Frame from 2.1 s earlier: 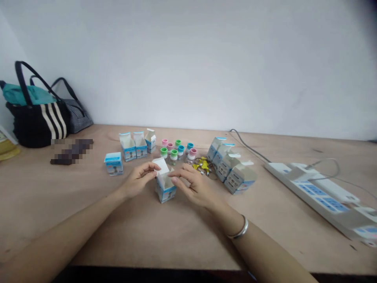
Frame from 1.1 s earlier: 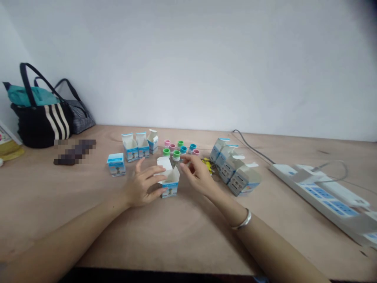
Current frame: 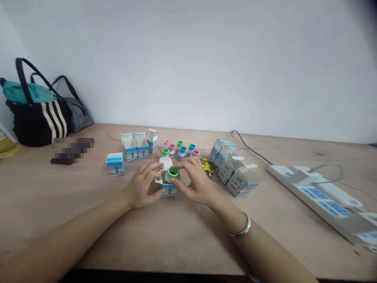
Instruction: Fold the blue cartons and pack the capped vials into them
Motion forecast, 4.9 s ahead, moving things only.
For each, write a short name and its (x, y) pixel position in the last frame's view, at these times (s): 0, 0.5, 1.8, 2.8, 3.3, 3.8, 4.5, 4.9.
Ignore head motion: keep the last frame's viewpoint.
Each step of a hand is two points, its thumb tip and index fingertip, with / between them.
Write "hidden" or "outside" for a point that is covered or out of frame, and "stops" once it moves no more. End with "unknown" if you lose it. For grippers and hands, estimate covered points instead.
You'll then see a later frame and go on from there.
blue and white carton: (168, 186) (170, 186) (169, 186) (170, 187) (170, 185) (171, 186) (171, 187) (146, 167)
yellow tag with metal ring: hidden (199, 167) (179, 170) (172, 180) hidden hidden hidden hidden
left hand: (162, 188)/(162, 179) (162, 188)/(166, 179) (160, 187)/(165, 178) (162, 187)/(157, 168) (165, 188)/(163, 179) (164, 188)/(162, 178) (167, 190)/(172, 176) (146, 170)/(155, 163)
right hand: (173, 178)/(174, 170) (197, 165)/(197, 165) (183, 168)/(186, 164) (182, 164)/(183, 163) (173, 177)/(173, 167) (174, 178)/(174, 175) (172, 185)/(172, 181) (173, 180)/(175, 179)

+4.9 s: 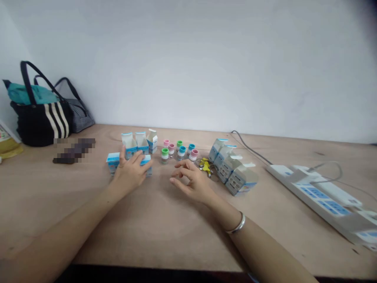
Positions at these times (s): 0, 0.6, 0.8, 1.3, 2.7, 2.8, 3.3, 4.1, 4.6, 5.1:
blue and white carton: (145, 165) (131, 160) stops
blue and white carton: (130, 147) (130, 147) (131, 141) (163, 167) (164, 180) (163, 180) stops
green-capped vial: (165, 155) (165, 155) (165, 155) (165, 155) (165, 155) (167, 154) (163, 166) (159, 174) stops
yellow tag with metal ring: hidden hidden hidden hidden hidden hidden hidden (197, 169) (185, 169) (166, 172)
left hand: (146, 169)/(155, 162) (141, 152)/(132, 143) (137, 140)/(128, 147) (161, 174)/(158, 165) (159, 185)/(157, 174) (158, 185)/(155, 174) (159, 186)/(154, 176) (159, 186)/(161, 176) stops
right hand: (172, 178)/(174, 178) (171, 184)/(172, 182) (170, 185)/(171, 184) (170, 184)/(177, 157) (169, 157)/(165, 153) (169, 157)/(167, 156) (171, 173)/(173, 172) (204, 167)/(201, 166) (189, 169)/(190, 171) (168, 174)/(168, 175)

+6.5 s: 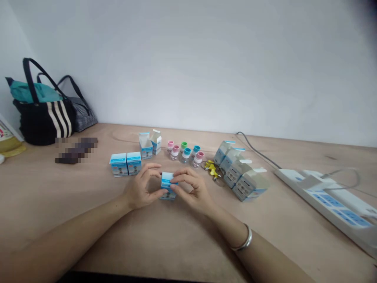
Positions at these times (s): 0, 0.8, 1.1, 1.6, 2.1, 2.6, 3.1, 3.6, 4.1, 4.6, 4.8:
blue and white carton: (168, 186) (149, 161) stops
blue and white carton: (146, 148) (146, 148) (146, 141) (173, 160) (177, 181) (176, 184) (175, 185) stops
blue-capped vial: (186, 155) (186, 155) (186, 155) (186, 155) (186, 155) (186, 155) (189, 158) (181, 171) (175, 177) stops
left hand: (164, 189)/(162, 176) (153, 162)/(149, 148) (152, 143)/(145, 147) (162, 164)/(163, 155) (167, 186)/(169, 179) (166, 188)/(166, 181) (165, 190)/(162, 178) stops
right hand: (173, 185)/(171, 184) (170, 194)/(170, 186) (170, 194)/(170, 187) (175, 182)/(181, 162) (173, 191)/(183, 156) (189, 166)/(186, 169) (189, 162)/(187, 157) (183, 172)/(185, 169) (173, 181)/(172, 174) (211, 173)/(211, 170) (202, 176)/(199, 172)

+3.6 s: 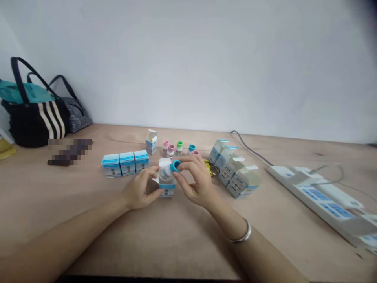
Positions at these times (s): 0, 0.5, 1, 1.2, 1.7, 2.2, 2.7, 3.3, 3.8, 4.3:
blue and white carton: (167, 186) (166, 187) (167, 187) (168, 186) (167, 186) (167, 187) (168, 187) (167, 186) (167, 185) (155, 178)
blue-capped vial: (171, 169) (167, 176) (167, 179) (168, 179) (167, 178) (165, 178) (166, 179) hidden hidden hidden
yellow tag with metal ring: hidden hidden hidden (194, 175) (187, 174) (172, 170) (171, 181) hidden hidden hidden
left hand: (160, 189)/(156, 177) (160, 189)/(156, 178) (161, 189)/(157, 179) (160, 189)/(156, 179) (161, 189)/(160, 177) (162, 189)/(164, 178) (161, 189)/(163, 177) (161, 188)/(162, 178) (162, 188)/(164, 173) (156, 180)/(162, 169)
right hand: (177, 171)/(178, 168) (167, 180)/(166, 173) (206, 171)/(205, 169) (196, 175)/(193, 171) (185, 175)/(188, 176) (176, 169)/(177, 171) (181, 167)/(183, 172) (171, 179)/(172, 171) (171, 181)/(172, 182) (171, 183)/(172, 179)

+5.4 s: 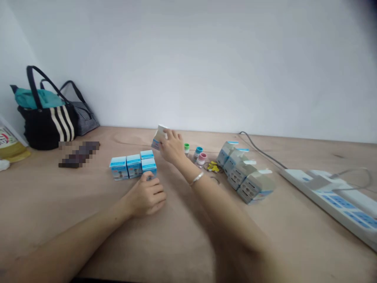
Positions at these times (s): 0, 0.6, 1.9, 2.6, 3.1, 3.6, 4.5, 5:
blue and white carton: (159, 139) (174, 188) stops
pink-capped vial: (201, 160) (201, 160) (181, 179) (175, 185) (174, 185) (175, 184) hidden hidden
yellow tag with metal ring: hidden hidden hidden (207, 178) (182, 175) (182, 184) hidden hidden
left hand: (165, 198)/(162, 199) (171, 196)/(178, 181) (168, 194)/(170, 176) (169, 194)/(174, 182) (168, 194)/(174, 182) (169, 194)/(175, 181) (170, 193)/(173, 188) (169, 193)/(169, 182)
right hand: (161, 143)/(161, 141) (182, 194)/(182, 187) (180, 182)/(182, 174) (211, 181)/(205, 176) (185, 181)/(182, 170) (187, 181)/(181, 175) (180, 185)/(179, 175) (179, 191)/(178, 190)

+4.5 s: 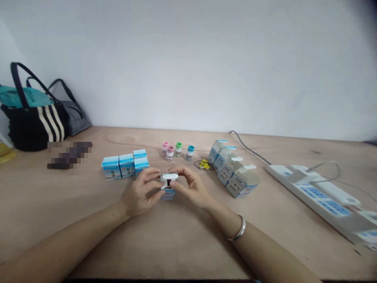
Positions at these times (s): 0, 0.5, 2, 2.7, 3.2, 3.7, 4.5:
blue and white carton: (168, 188) (167, 188) (124, 176) stops
blue and white carton: (229, 169) (229, 169) (231, 161) (169, 181) (172, 188) (171, 186) (171, 190)
pink-capped vial: (170, 153) (170, 153) (170, 153) (170, 153) (170, 153) (170, 153) (174, 173)
left hand: (162, 190)/(164, 185) (161, 190)/(161, 179) (133, 172)/(134, 168) (170, 189)/(165, 173) (163, 191)/(165, 175) (163, 192)/(164, 183) (163, 192)/(161, 181)
right hand: (172, 181)/(170, 172) (170, 188)/(170, 187) (201, 162)/(204, 164) (179, 178)/(168, 171) (180, 178)/(170, 176) (180, 159)/(175, 153) (176, 176)/(179, 170)

